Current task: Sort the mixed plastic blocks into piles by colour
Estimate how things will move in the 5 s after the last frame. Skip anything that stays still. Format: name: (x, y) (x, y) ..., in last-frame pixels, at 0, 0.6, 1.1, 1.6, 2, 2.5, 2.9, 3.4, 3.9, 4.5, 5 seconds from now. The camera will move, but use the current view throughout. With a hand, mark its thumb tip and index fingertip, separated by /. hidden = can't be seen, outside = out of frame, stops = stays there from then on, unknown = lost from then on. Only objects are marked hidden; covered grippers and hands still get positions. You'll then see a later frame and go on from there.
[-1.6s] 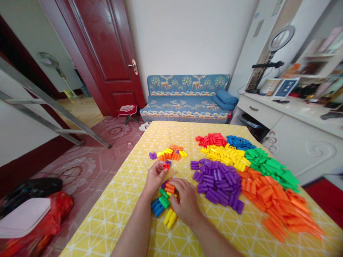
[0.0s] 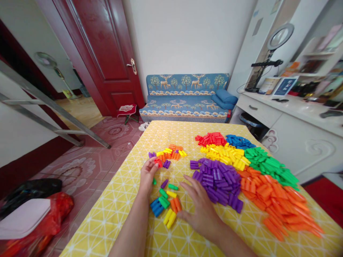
red plastic block: (159, 163) (151, 160) (173, 148) (203, 139) (205, 138) hidden hidden hidden hidden hidden hidden
orange plastic block: hidden hidden hidden hidden hidden hidden hidden (171, 156) (177, 162) (183, 158) (219, 135)
green plastic block: (163, 202) (173, 170) (173, 171) (173, 171) (173, 171) (173, 171) (173, 171) (179, 167) (178, 172) stops
purple plastic block: (167, 164) (167, 164) (167, 164) (167, 164) (167, 164) (167, 164) (167, 164) (167, 179) (167, 187) stops
left hand: (159, 164)/(157, 158) (150, 160)/(148, 156) (175, 149)/(172, 145) (202, 139)/(203, 137) (203, 139)/(208, 138) (172, 143)/(173, 138) (177, 153)/(184, 150) (176, 158)/(177, 152) (177, 165)/(176, 158) (175, 161)/(177, 160) (175, 160)/(177, 159)
right hand: (180, 210)/(180, 186) (171, 173)/(174, 160) (172, 177)/(171, 163) (171, 173)/(169, 164) (174, 170)/(170, 166) (171, 176)/(170, 164) (173, 176)/(171, 164) (175, 168)/(179, 158) (179, 166)/(179, 162) (187, 159)/(188, 156) (219, 134)/(222, 133)

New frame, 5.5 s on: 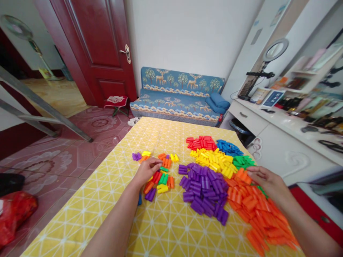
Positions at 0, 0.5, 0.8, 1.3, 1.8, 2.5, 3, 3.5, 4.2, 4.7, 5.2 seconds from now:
orange plastic block: hidden hidden hidden hidden (160, 161) (155, 156) (164, 168) (166, 168) (164, 170) (248, 190) (287, 214)
green plastic block: (163, 179) (163, 179) (163, 179) (163, 179) (162, 180) (164, 191) stops
purple plastic block: (137, 156) (137, 156) (137, 156) (137, 156) (137, 156) (137, 156) (137, 156) (137, 157) (151, 161) stops
left hand: (162, 164)/(164, 163) (162, 164)/(164, 163) (162, 164)/(163, 163) (160, 164)/(164, 160) (161, 166)/(163, 161) (155, 157)/(156, 160) (163, 168)/(159, 170) (145, 154)/(144, 149) (155, 164)/(158, 158) stops
right hand: (247, 173)/(247, 170) (260, 184)/(261, 182) (195, 188)/(192, 180) (163, 175)/(168, 162) (157, 180)/(161, 164) (169, 170)/(171, 166) (163, 173)/(167, 164) (162, 173)/(168, 164) (161, 177)/(166, 167) (245, 194)/(254, 185) (273, 204)/(277, 199)

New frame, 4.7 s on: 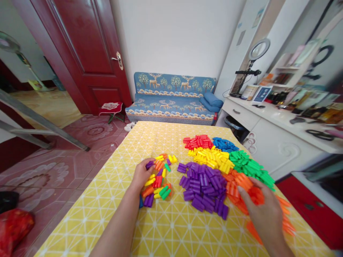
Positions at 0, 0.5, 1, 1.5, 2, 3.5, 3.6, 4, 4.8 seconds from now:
orange plastic block: (244, 182) (282, 202) hidden hidden hidden hidden hidden hidden hidden
red plastic block: (158, 182) (158, 182) (158, 182) (158, 182) (154, 185) (197, 137) (196, 137) hidden hidden
green plastic block: (165, 192) (165, 192) (165, 192) (162, 197) hidden (166, 209) stops
orange plastic block: (148, 191) (148, 191) (148, 191) (148, 191) (147, 193) (144, 210) stops
yellow plastic block: (158, 193) (158, 193) (158, 193) (158, 193) (156, 195) (158, 200) stops
yellow plastic block: (160, 158) (160, 158) (160, 158) (160, 158) (160, 158) (160, 158) (160, 158) (160, 158) (155, 165)
right hand: (241, 187)/(249, 178) (268, 194)/(272, 189) (246, 190)/(242, 183) (163, 205)/(158, 185) (155, 197)/(151, 183) (198, 135)/(198, 135) (198, 136)/(198, 136) (182, 144)/(179, 143) (162, 173)/(158, 169)

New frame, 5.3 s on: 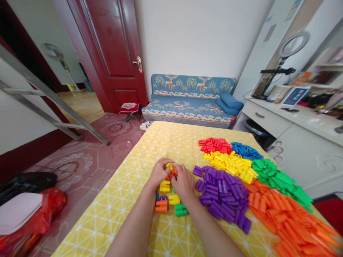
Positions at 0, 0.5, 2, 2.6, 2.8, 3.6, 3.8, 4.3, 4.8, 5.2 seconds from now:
orange plastic block: (174, 172) hidden (177, 170) (271, 183) (296, 199) hidden hidden hidden hidden hidden
yellow plastic block: (188, 161) (188, 161) (188, 161) (188, 161) (188, 161) (188, 161) (188, 161) (183, 181) (227, 162) (243, 162)
left hand: (168, 170)/(174, 163) (160, 162)/(164, 159) (175, 165)/(176, 170) (175, 165)/(175, 166) stops
right hand: (174, 175)/(173, 166) (166, 181)/(159, 174) (178, 171)/(175, 165) (267, 184)/(272, 179) (289, 193)/(291, 191) (205, 204)/(198, 191) (192, 198)/(183, 178) (182, 183)/(181, 176) (223, 161)/(224, 160) (240, 161)/(243, 158)

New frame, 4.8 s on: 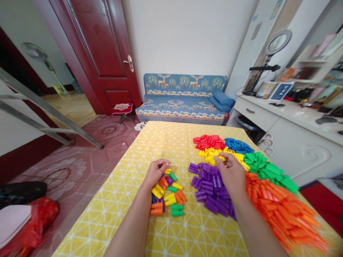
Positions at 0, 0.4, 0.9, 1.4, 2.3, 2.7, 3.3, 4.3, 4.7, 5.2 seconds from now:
yellow plastic block: (221, 158) (236, 156) hidden hidden hidden hidden hidden hidden hidden hidden
orange plastic block: (163, 183) (163, 183) (163, 183) (166, 168) (166, 166) (170, 171) (175, 170) (173, 175) (264, 192) (301, 209)
yellow plastic block: (158, 191) (158, 191) (158, 191) (153, 172) hidden hidden (154, 172) (162, 170) stops
green plastic block: (177, 210) (177, 210) (178, 209) hidden hidden hidden (173, 190) stops
purple plastic block: hidden hidden (158, 175) (157, 162) hidden hidden (159, 162) stops
yellow plastic block: (170, 199) (170, 199) (170, 199) (168, 181) hidden hidden (169, 181) stops
orange plastic block: (181, 197) (181, 197) (178, 197) hidden hidden hidden hidden hidden (177, 178) (177, 178)
left hand: (170, 164)/(171, 165) (170, 164)/(171, 165) (163, 158)/(164, 158) (152, 154)/(155, 152) (172, 169)/(168, 165) (173, 171)/(172, 169) (156, 163)/(155, 162) (166, 163)/(166, 165) stops
right hand: (216, 157)/(217, 156) (233, 156)/(236, 153) (172, 207)/(170, 185) (164, 181)/(166, 164) (168, 177)/(171, 163) (168, 178)/(170, 167) (173, 173)/(175, 167) (174, 180)/(175, 171) (254, 190)/(257, 180) (288, 200)/(290, 196)

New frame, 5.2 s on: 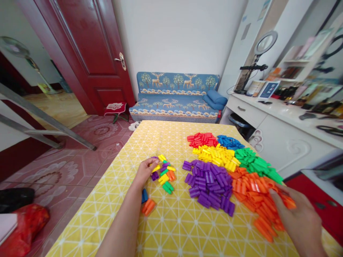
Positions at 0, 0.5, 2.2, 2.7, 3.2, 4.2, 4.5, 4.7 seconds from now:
yellow plastic block: (156, 168) (156, 168) (211, 159) (198, 156) (186, 153) stops
blue plastic block: (145, 196) (145, 196) (145, 196) hidden hidden hidden (160, 182) (160, 181)
purple plastic block: (153, 161) (153, 161) (153, 161) (153, 161) (153, 161) (160, 164) (158, 162) (161, 161)
orange plastic block: (148, 208) (148, 208) (148, 208) (148, 208) (148, 208) (155, 206) (158, 207) (158, 207)
purple plastic block: (155, 176) (155, 176) (155, 176) hidden hidden hidden (162, 170) (162, 170)
small green plastic tube block: (143, 183) (143, 183) (143, 183) (143, 183) (143, 183) (164, 188) stops
left hand: (160, 161)/(161, 162) (159, 161)/(160, 162) (215, 155)/(216, 151) (200, 140)/(200, 138) (188, 145)/(187, 144) (164, 164)/(165, 157) (161, 163)/(158, 155) (162, 161)/(158, 155)
right hand: (272, 191)/(274, 187) (190, 191)/(185, 184) unknown

